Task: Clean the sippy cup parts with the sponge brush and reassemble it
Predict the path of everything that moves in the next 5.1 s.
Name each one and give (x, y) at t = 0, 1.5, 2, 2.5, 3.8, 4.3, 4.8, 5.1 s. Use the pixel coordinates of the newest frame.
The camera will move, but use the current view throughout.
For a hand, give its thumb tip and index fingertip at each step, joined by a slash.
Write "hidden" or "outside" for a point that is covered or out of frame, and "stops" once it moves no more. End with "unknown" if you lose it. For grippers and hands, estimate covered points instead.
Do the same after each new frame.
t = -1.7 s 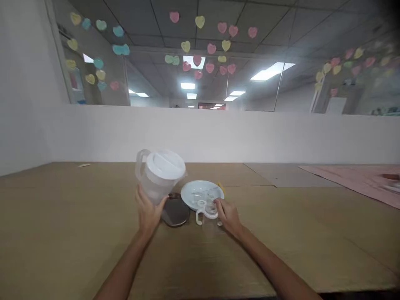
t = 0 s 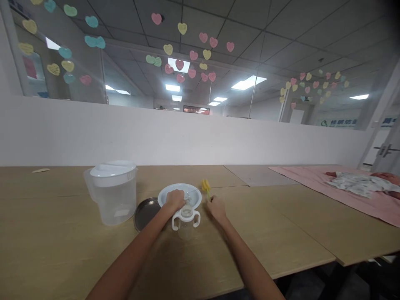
yellow sponge brush with green handle: (207, 189) (192, 185) (193, 184) (193, 184) (192, 187) (196, 187) stops
clear nipple with weighted straw: (187, 198) hidden hidden (152, 218) stops
clear dome cap: (190, 200) (190, 200) (190, 200) (177, 181) hidden (151, 207) stops
right hand: (209, 199)/(210, 202) (207, 195)/(205, 195) (208, 195)/(205, 193) (210, 196)/(205, 194) (208, 196)/(205, 196) (215, 197)/(210, 196) (213, 196)/(211, 200) (213, 197)/(211, 200)

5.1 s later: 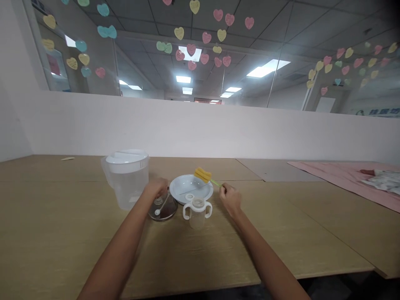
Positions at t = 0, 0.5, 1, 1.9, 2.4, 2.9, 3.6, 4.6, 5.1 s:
yellow sponge brush with green handle: (208, 178) (208, 178) (208, 176) (202, 180) (208, 175) (219, 161) (215, 162) (207, 181) (219, 187)
clear sippy cup body with white handles: (198, 212) (198, 212) (198, 212) (198, 212) (198, 212) (199, 212) (196, 176) (194, 180) (191, 176)
white screw collar ring: (189, 197) (190, 197) (192, 176) (158, 200) stops
left hand: (160, 198)/(164, 197) (189, 196)/(189, 198) (191, 179)/(194, 181) (162, 200)/(161, 195) (180, 189)/(177, 187) (202, 216)/(209, 200) (202, 176)/(202, 165) (195, 181)/(201, 177) (194, 178)/(196, 168)
right hand: (224, 188)/(221, 191) (224, 188)/(221, 191) (224, 189)/(221, 192) (220, 189)/(219, 193) (223, 187)/(220, 189) (229, 182)/(227, 174) (229, 177)/(227, 177) (220, 182)/(220, 180) (232, 187)/(230, 188)

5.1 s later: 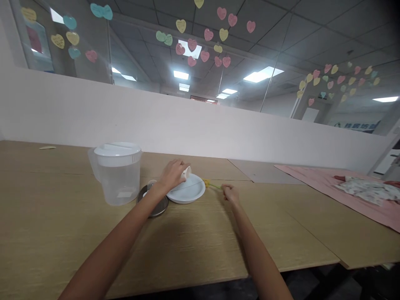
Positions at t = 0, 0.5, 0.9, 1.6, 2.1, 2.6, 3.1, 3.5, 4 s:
yellow sponge brush with green handle: (212, 186) (207, 189) (203, 191) (207, 198) stops
clear sippy cup body with white handles: (184, 174) (203, 204) (191, 209) stops
clear nipple with weighted straw: (152, 202) (152, 202) (152, 202) (152, 202) (150, 204) (153, 182) (175, 159) (182, 167) (183, 167)
thin wire straw brush: hidden hidden hidden (187, 188) (187, 184) (181, 182) (186, 186) (206, 142) (200, 145)
left hand: (187, 176)/(190, 166) (214, 207)/(213, 178) (196, 215)/(205, 191) (159, 192)/(159, 191) (159, 197)/(159, 196) (153, 183)/(154, 182) (178, 162)/(178, 162) (183, 170)/(185, 171) (184, 169)/(187, 169)
right hand: (223, 186)/(221, 187) (209, 198)/(211, 199) (209, 186)/(208, 189) (204, 181)/(203, 181) (199, 173)/(196, 172) (184, 166)/(183, 164) (186, 175)/(186, 178) (200, 145)/(194, 157) (193, 148)/(190, 159)

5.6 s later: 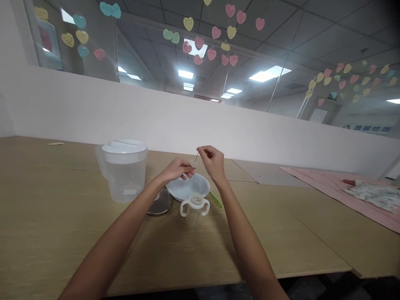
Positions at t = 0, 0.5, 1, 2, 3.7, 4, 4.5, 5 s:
clear nipple with weighted straw: (191, 168) (196, 160) (200, 163) (193, 172) (198, 165) (196, 171) (197, 183) (195, 179)
white screw collar ring: (157, 196) hidden hidden hidden (158, 189) (175, 184) (184, 181) (188, 179)
thin wire straw brush: (196, 158) (204, 151) (302, 144) hidden (188, 190) stops
left hand: (197, 169)/(195, 174) (199, 161)/(199, 168) (200, 165)/(200, 170) (194, 173)/(190, 181) (156, 187)/(157, 186) (176, 178)/(168, 185) (183, 176)/(188, 177) (188, 173)/(189, 172)
right hand: (199, 151)/(197, 155) (209, 145)/(207, 151) (384, 155)/(342, 151) (202, 168)/(202, 165) (197, 164)/(195, 166) (196, 173)/(193, 175) (200, 191)/(196, 188) (198, 187)/(190, 179)

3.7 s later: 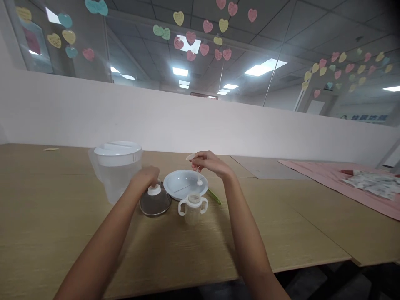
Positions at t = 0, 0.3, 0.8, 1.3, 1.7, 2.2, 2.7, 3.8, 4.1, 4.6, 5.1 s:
clear nipple with weighted straw: (194, 163) (191, 169) (193, 181) (191, 178) (189, 169) (185, 156) (184, 159) (185, 160) (187, 162) (189, 170) (198, 189)
white screw collar ring: (154, 190) (170, 184) (179, 180) (183, 177) (184, 166) (185, 160) (189, 161) (192, 160) (190, 163) (195, 169) (195, 191)
left hand: (153, 187)/(154, 187) (172, 177)/(164, 185) (179, 175)/(184, 176) (184, 171)/(185, 170) (185, 158)/(186, 150) (182, 150)/(174, 144) (186, 155)/(190, 155) (188, 163)/(189, 157) (187, 163)/(191, 161) (189, 172)/(189, 170) (201, 210)/(199, 185)
right hand: (192, 162)/(191, 164) (192, 171)/(189, 174) (197, 189)/(193, 186) (195, 185)/(187, 177) (176, 175)/(175, 168) (175, 166)/(179, 158) (180, 169)/(180, 157) (182, 168)/(182, 158) (183, 173)/(178, 161) (188, 177)/(187, 170) (190, 194)/(193, 185)

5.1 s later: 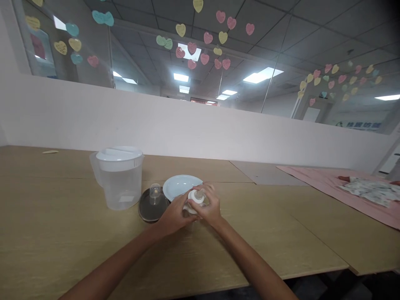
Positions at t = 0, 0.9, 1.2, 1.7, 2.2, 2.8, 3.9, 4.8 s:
clear sippy cup body with white handles: (193, 209) (188, 212) stops
clear nipple with weighted straw: (198, 195) (190, 199) (191, 199) (191, 198) (192, 198) (191, 198) (190, 200) (193, 197)
white screw collar ring: (196, 197) (189, 205) (190, 206) (190, 205) (190, 205) (190, 206) (189, 205) (193, 203)
clear dome cap: (156, 193) (156, 193) (156, 193) (156, 193) (156, 193) (156, 193) (154, 192) (180, 192)
left hand: (201, 217)/(198, 191) (191, 218)/(187, 195) (190, 217)/(183, 193) (192, 216)/(188, 195) (193, 217)/(188, 192) (193, 218)/(186, 191) (158, 191)/(161, 190) (191, 193)/(183, 181)
right hand: (190, 201)/(193, 191) (194, 205)/(194, 187) (197, 202)/(191, 191) (195, 206)/(196, 193) (203, 202)/(201, 195) (191, 206)/(187, 199) (187, 208)/(187, 200) (187, 208)/(194, 186)

